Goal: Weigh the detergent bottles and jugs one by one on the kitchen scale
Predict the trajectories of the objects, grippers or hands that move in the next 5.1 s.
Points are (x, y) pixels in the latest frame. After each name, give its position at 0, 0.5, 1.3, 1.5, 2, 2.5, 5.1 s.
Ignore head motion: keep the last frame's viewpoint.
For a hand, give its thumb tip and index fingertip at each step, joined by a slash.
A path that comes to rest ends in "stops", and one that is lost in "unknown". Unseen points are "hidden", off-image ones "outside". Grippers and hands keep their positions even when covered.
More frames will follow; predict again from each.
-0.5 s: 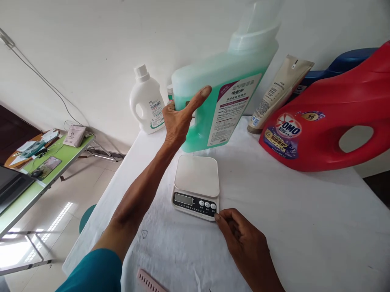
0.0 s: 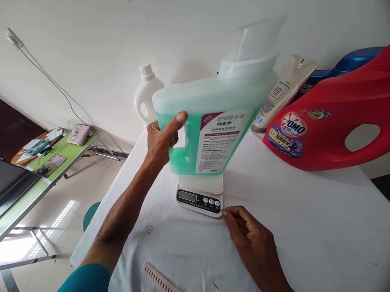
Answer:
green translucent detergent jug: (210, 120) (211, 130) stops
left hand: (183, 109)/(167, 133) (187, 121)/(171, 141) (155, 145)/(167, 162) (168, 151)/(169, 168) (168, 151)/(168, 167) (169, 151)/(168, 167) (177, 98)/(155, 91)

